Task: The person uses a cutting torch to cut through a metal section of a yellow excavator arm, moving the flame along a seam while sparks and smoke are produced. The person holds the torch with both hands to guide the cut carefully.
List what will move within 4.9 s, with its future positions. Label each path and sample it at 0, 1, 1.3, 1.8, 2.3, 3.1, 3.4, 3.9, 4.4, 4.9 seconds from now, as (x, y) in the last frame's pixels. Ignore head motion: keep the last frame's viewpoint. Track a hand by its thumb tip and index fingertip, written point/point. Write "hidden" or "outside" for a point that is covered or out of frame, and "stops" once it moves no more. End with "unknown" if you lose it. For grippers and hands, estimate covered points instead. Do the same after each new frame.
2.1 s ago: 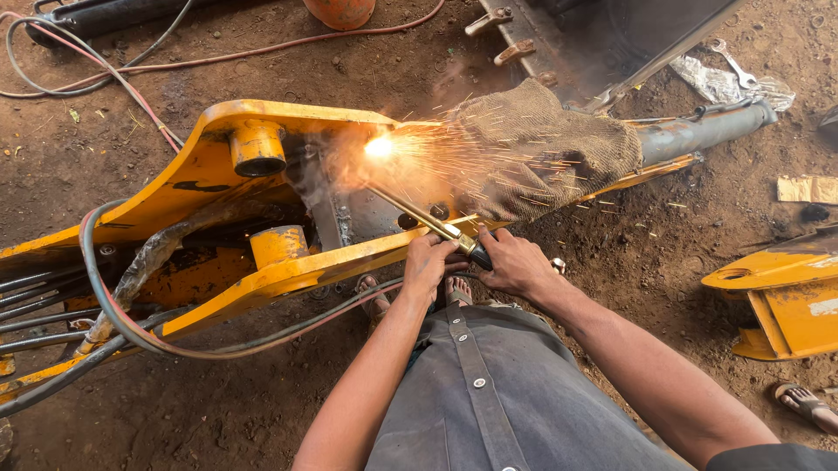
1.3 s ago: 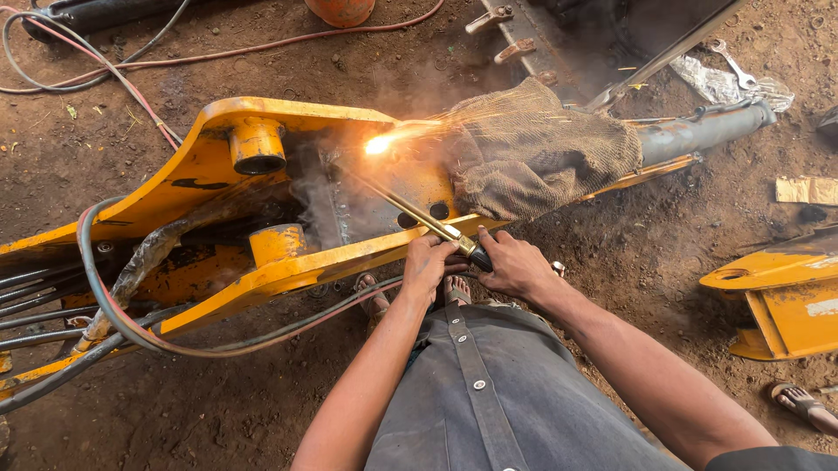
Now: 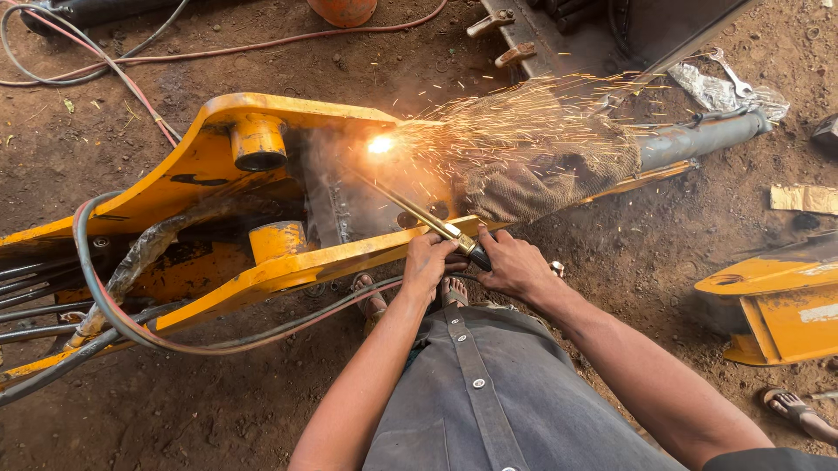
brass cutting torch: (446, 232) (447, 233) (448, 236) (448, 233) (450, 229) (456, 229) (468, 227) (474, 229) (471, 229) (452, 229)
left hand: (454, 241)/(462, 241) (456, 243)/(463, 245) (456, 247)/(462, 249) (457, 243)/(465, 244) (459, 240)/(466, 239) (467, 239)/(471, 237) (475, 242)/(481, 233) (486, 243)/(492, 240) (482, 237)/(488, 238) (462, 237)/(469, 238)
right hand: (482, 278)/(485, 223) (483, 282)/(486, 230) (477, 280)/(484, 233) (484, 281)/(487, 228) (485, 279)/(490, 223) (484, 272)/(493, 218) (481, 267)/(498, 227) (490, 263)/(511, 238) (484, 269)/(511, 241) (478, 266)/(492, 235)

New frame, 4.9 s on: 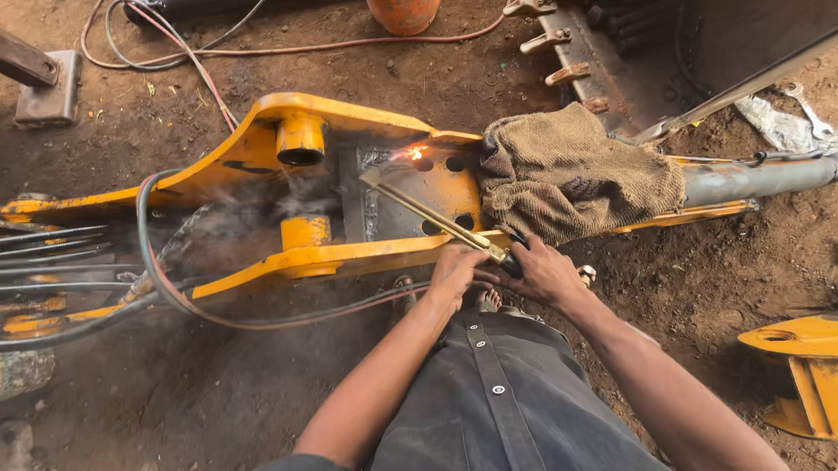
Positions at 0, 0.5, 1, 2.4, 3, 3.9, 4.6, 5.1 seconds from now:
brass cutting torch: (477, 242) (466, 239) (462, 237) (560, 248) (553, 286) (468, 245) (475, 230) (477, 231)
left hand: (485, 252)/(493, 253) (473, 251)/(476, 250) (471, 252)/(472, 247) (436, 333)/(434, 320) (358, 408)/(350, 413) (355, 389)/(350, 391) (376, 372)/(361, 371) (373, 368)/(363, 365)
right hand: (498, 283)/(516, 253) (493, 277)/(499, 250) (489, 276)/(497, 251) (580, 321)/(589, 283) (569, 361)/(568, 316) (495, 285)/(494, 263) (503, 271)/(497, 257) (504, 272)/(500, 261)

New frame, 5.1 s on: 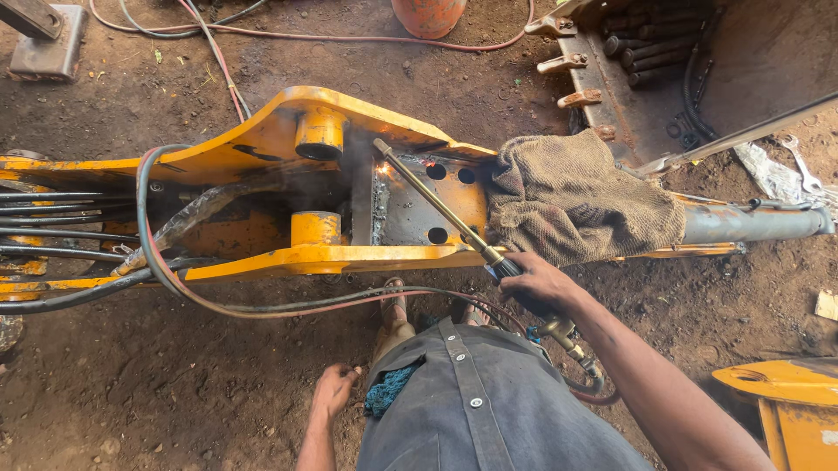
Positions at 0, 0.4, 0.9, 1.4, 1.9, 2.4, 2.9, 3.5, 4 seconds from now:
brass cutting torch: (479, 245) (479, 244) (479, 247) (474, 243) (467, 242) (458, 252) (456, 252) (460, 254) (464, 251)
left hand: (357, 368)/(347, 364) (356, 368)/(349, 365) (361, 351)/(352, 347) (467, 232)/(466, 242) (464, 236)/(465, 244) (452, 245)/(456, 251) (449, 247)/(454, 255) (454, 248)/(459, 255) (459, 247)/(463, 251)
right hand: (503, 288)/(498, 276) (502, 287)/(497, 271) (502, 288)/(495, 269) (497, 284)/(497, 272) (490, 289)/(492, 263) (481, 295)/(492, 280) (477, 298)/(489, 281) (483, 297)/(493, 279) (489, 292)/(497, 275)

